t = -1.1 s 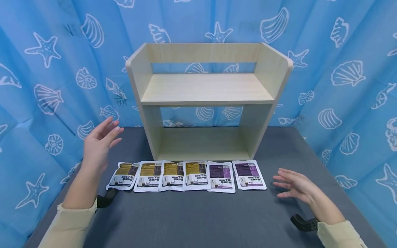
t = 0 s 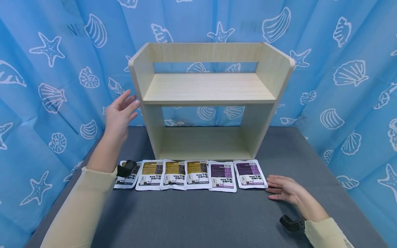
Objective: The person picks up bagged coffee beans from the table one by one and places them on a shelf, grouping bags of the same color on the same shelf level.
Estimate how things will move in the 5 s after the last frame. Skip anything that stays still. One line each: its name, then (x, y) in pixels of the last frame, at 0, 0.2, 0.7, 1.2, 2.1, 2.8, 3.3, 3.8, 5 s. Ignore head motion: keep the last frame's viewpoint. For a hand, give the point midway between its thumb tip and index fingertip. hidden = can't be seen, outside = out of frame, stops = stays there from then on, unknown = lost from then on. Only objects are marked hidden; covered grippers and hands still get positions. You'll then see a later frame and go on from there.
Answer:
purple and white coffee bag: (250, 174) (250, 174) (250, 174) (250, 173) (249, 173) (252, 172) (254, 168) (254, 164) (251, 157)
left hand: (137, 95) (138, 92) (140, 89) (144, 87) stops
right hand: (272, 178) (272, 178) (269, 180) (267, 179) (265, 180) (269, 177) (273, 172) (274, 167) (274, 161)

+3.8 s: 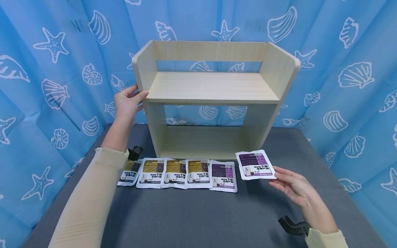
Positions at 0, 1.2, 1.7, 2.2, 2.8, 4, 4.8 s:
purple and white coffee bag: (256, 165) (253, 157) (253, 152) (253, 146) (253, 142) (249, 128) (248, 117)
right hand: (276, 169) (276, 163) (277, 158) (278, 153) (279, 149) (274, 135) (274, 122)

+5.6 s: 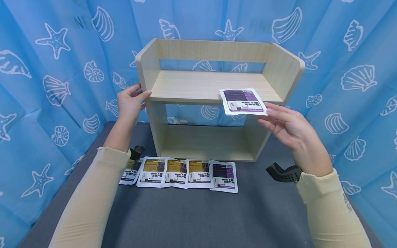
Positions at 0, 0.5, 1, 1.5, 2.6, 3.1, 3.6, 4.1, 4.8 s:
purple and white coffee bag: (243, 101) (236, 94) (225, 91) (220, 86) (203, 83) (195, 83) (187, 83) (180, 83) (173, 81)
left hand: (151, 86) (151, 86) (151, 85) (149, 72) unknown
right hand: (268, 105) (258, 97) (247, 93) (242, 89) (225, 84) (216, 83) (207, 83) (199, 83) (190, 82)

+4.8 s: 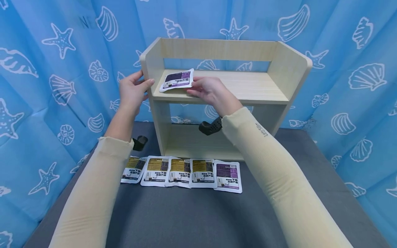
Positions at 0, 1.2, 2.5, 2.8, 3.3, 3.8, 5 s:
right hand: (194, 81) (193, 79) (201, 82) (209, 84) (229, 97) (241, 106) (256, 126)

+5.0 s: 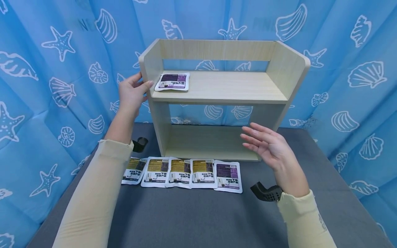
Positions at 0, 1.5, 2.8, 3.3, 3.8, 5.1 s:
right hand: (255, 126) (258, 153) (256, 177) (254, 180) (248, 180) (248, 180)

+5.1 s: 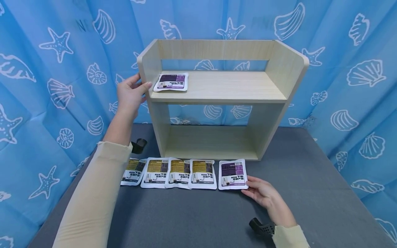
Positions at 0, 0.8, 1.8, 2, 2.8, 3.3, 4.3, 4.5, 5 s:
purple and white coffee bag: (233, 174) (234, 172) (237, 167) (237, 165) (242, 157) (245, 153) (248, 144) (249, 142) (251, 135)
right hand: (248, 180) (250, 176) (253, 170) (255, 169) (262, 162) (266, 158) (272, 150) (272, 147) (276, 142)

